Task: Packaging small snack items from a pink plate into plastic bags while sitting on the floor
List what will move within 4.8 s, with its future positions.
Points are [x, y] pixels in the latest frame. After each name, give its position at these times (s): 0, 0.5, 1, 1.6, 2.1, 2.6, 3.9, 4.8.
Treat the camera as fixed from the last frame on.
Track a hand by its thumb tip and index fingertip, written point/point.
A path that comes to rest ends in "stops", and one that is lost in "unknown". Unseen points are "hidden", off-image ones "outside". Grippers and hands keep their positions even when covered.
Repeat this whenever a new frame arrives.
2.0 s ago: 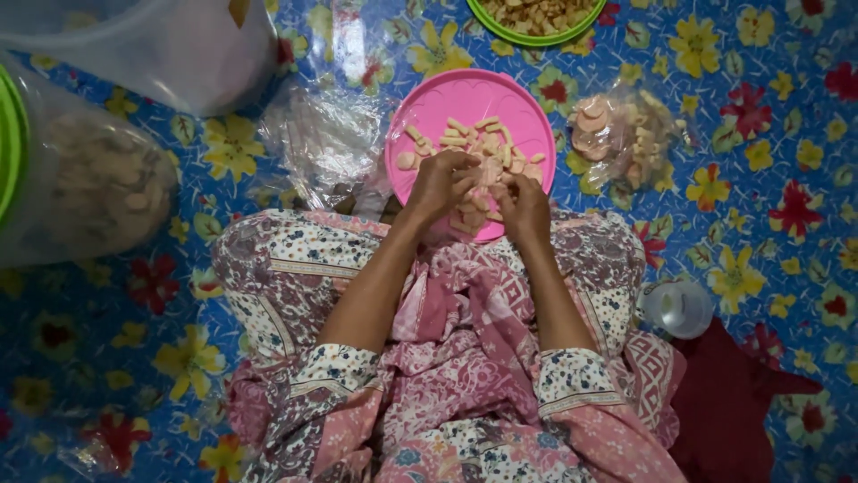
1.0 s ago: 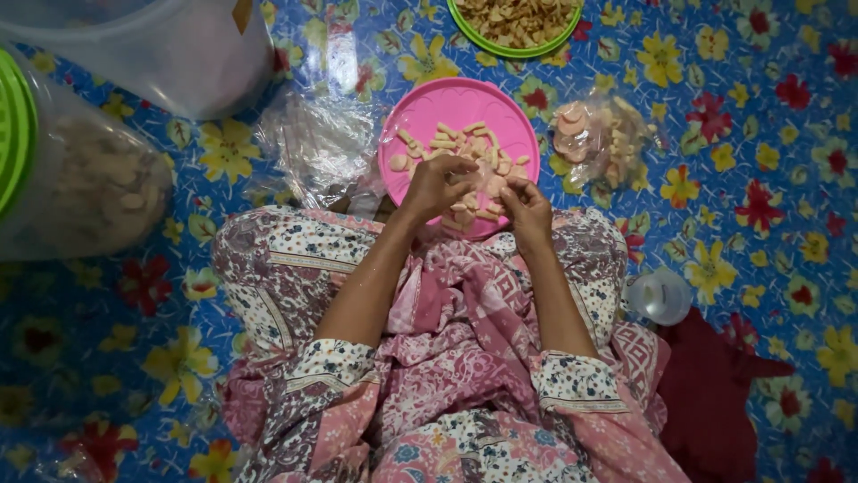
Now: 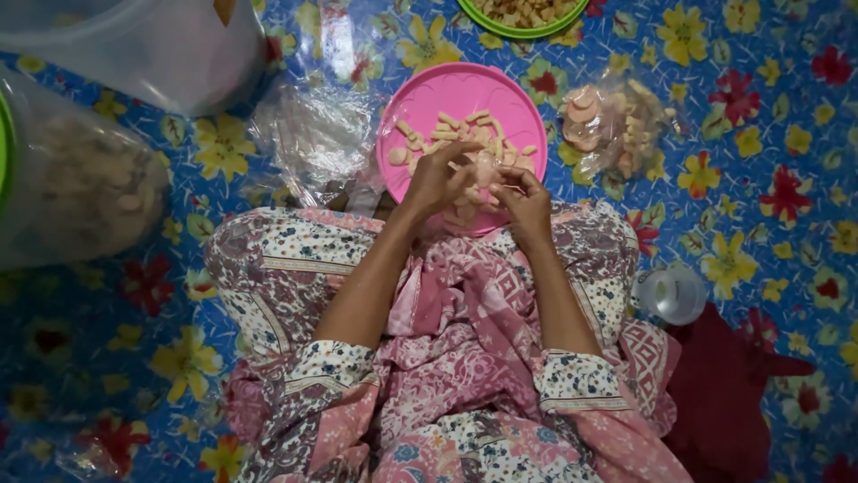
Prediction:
empty clear plastic bag: [480, 185] [479, 185] [478, 187] [485, 192] [480, 194] [479, 192] [479, 185] [405, 164]
left hand: [471, 169]/[480, 144] [474, 170]/[481, 142] [469, 177]/[477, 154] [470, 187]/[487, 167] [478, 181]/[482, 162] [480, 174]/[481, 167] [460, 153]/[465, 154] [411, 140]/[419, 129]
right hand: [489, 185]/[500, 167] [493, 187]/[500, 168] [491, 203]/[491, 181] [503, 186]/[508, 171] [501, 182]/[503, 167] [487, 179]/[494, 169] [513, 191]/[511, 193] [537, 181]/[541, 170]

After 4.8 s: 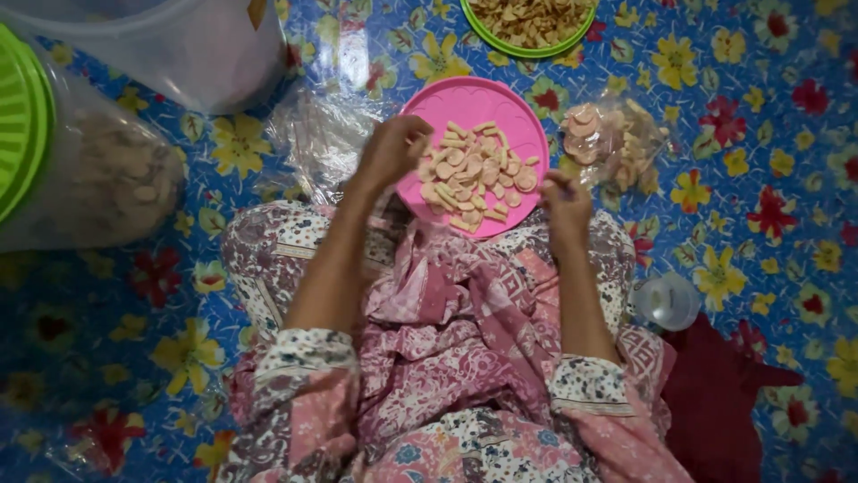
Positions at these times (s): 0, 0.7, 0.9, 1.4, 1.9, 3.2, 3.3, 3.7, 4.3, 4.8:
clear plastic snack bag: hidden hidden hidden [378, 146] [476, 179] [482, 209] [483, 209] [485, 200] [480, 210] [487, 205]
left hand: [426, 141]/[434, 131] [398, 198]/[403, 138] [402, 172]/[394, 128] [390, 144]/[394, 142] [453, 166]/[462, 156] [493, 198]/[489, 192] [494, 198]/[486, 195] [483, 192]/[475, 191] [482, 202]/[483, 194] [493, 203]/[502, 182]
right hand: [543, 185]/[547, 176] [521, 190]/[521, 182] [517, 191]/[518, 184] [512, 191]/[513, 183] [514, 189]/[501, 184] [487, 203]/[488, 196] [487, 204]/[488, 199] [492, 197]/[495, 197] [503, 211]/[490, 203] [503, 207]/[497, 198]

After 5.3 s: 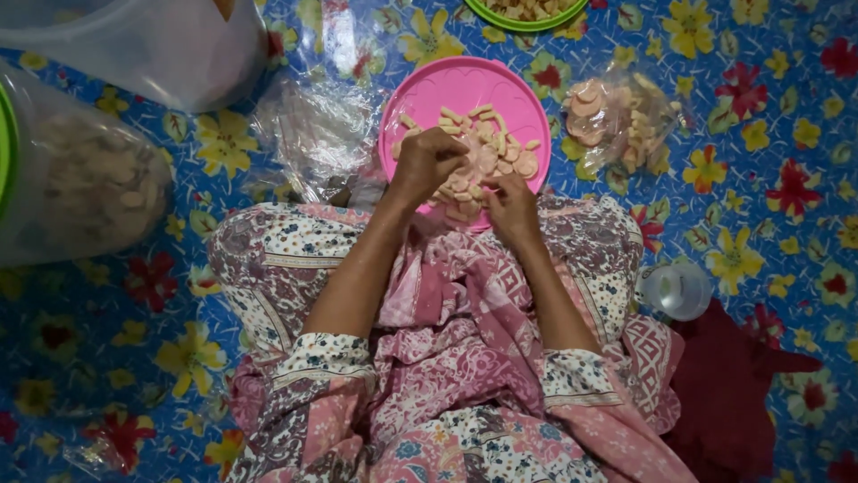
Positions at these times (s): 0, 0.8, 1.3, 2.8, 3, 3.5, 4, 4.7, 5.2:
left hand: [468, 165]/[468, 151] [460, 173]/[464, 161] [467, 188]/[470, 175] [459, 161]/[460, 145] [458, 164]/[459, 149] [461, 176]/[464, 159] [459, 176]/[462, 160] [463, 172]/[469, 156] [472, 178]/[473, 154]
right hand: [485, 197]/[481, 185] [497, 180]/[494, 178] [487, 187]/[487, 180] [470, 209]/[475, 194] [470, 203]/[474, 194] [489, 185]/[497, 178] [485, 183]/[491, 177] [480, 184]/[486, 177] [482, 184]/[490, 168]

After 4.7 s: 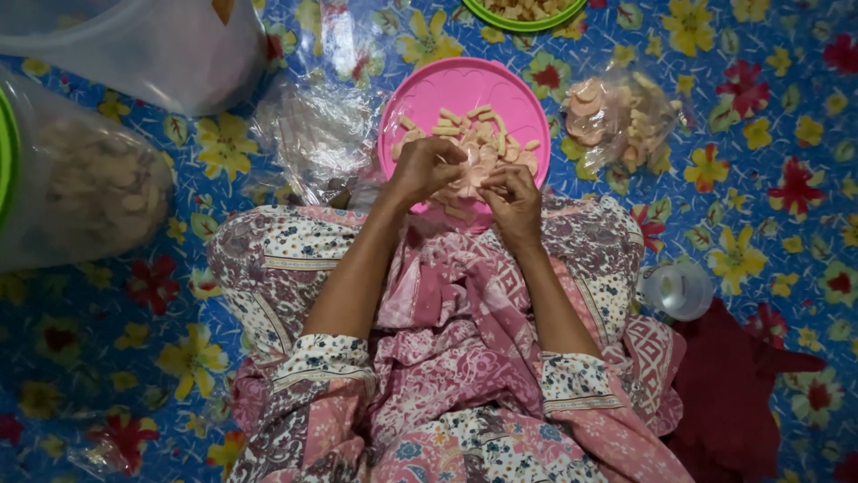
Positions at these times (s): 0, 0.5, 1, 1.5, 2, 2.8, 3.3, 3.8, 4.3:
clear plastic snack bag: [472, 182] [472, 188] [474, 193] [475, 194] [478, 194] [480, 191] [479, 190] [460, 165] [457, 163]
left hand: [462, 176]/[467, 160] [471, 182]/[472, 158] [472, 191]/[480, 162] [488, 180]/[487, 166] [485, 187]/[492, 168] [475, 193]/[489, 164] [483, 190]/[493, 165] [449, 157]/[453, 134] [453, 157]/[457, 134]
right hand: [478, 189]/[484, 181] [480, 188]/[489, 172] [485, 185]/[494, 172] [483, 185]/[491, 181] [485, 184]/[491, 172] [499, 178]/[502, 176] [494, 179]/[503, 166] [481, 161]/[477, 149] [469, 164]/[470, 147]

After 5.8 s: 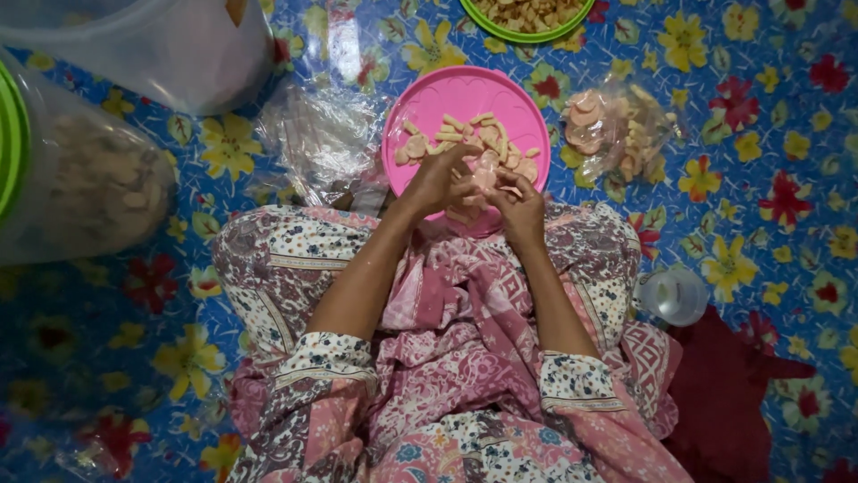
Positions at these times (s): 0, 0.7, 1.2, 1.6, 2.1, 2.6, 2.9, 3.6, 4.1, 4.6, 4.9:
clear plastic snack bag: [477, 188] [472, 195] [473, 192] [471, 197] [469, 204] [470, 199] [470, 198] [624, 122] [646, 127] stops
left hand: [475, 192]/[479, 154] [469, 179]/[471, 175] [473, 175]/[474, 171] [476, 180]/[477, 174] [484, 183]/[483, 180] [478, 174]/[473, 178] [476, 169]/[471, 177] [462, 137]/[461, 132] [461, 146]/[460, 136] [341, 111]/[344, 103] [375, 134]/[371, 117]
right hand: [486, 190]/[499, 171] [485, 184]/[488, 164] [482, 190]/[493, 166] [481, 193]/[492, 172] [481, 188]/[482, 187] [483, 186]/[484, 189] [483, 184]/[487, 191] [616, 138]/[622, 143] [580, 173]/[578, 165] [541, 187]/[543, 174] [538, 185]/[539, 172]

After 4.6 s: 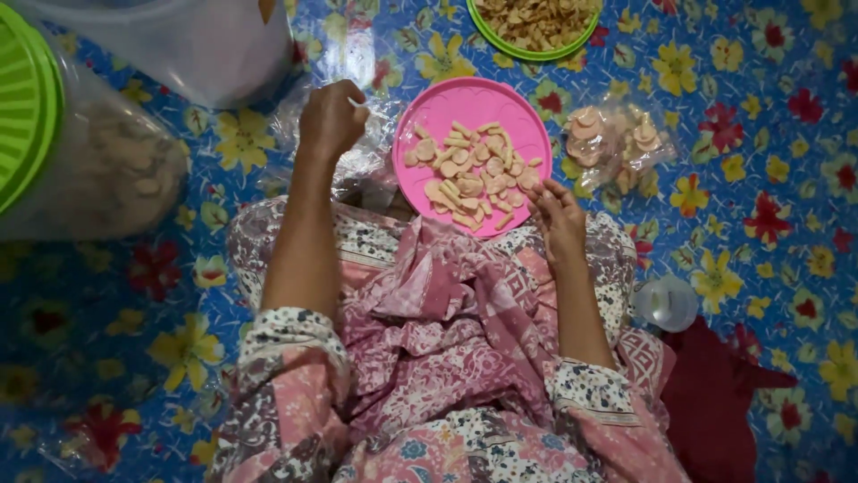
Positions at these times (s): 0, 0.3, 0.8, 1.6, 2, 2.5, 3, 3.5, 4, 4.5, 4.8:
empty clear plastic bag: hidden hidden [400, 134] [469, 163] [475, 211] [489, 207] [486, 208] [489, 201] [492, 186] [493, 204] [488, 176]
left hand: [359, 109]/[362, 103] [387, 136]/[383, 120] [401, 139]/[405, 117] [459, 153]/[459, 155] [476, 205]/[477, 202] [490, 194]/[490, 187] [491, 191]/[485, 190] [489, 192]/[479, 191] [479, 180]/[487, 168] [495, 210]/[498, 189] [479, 180]/[483, 165]
right hand: [543, 193]/[546, 182] [540, 192]/[541, 180] [537, 188]/[539, 176] [525, 193]/[520, 181] [483, 214]/[480, 205] [494, 199]/[496, 193] [491, 196]/[494, 197] [499, 201]/[496, 194] [507, 203]/[503, 189] [503, 215]/[495, 194] [511, 196]/[511, 180]

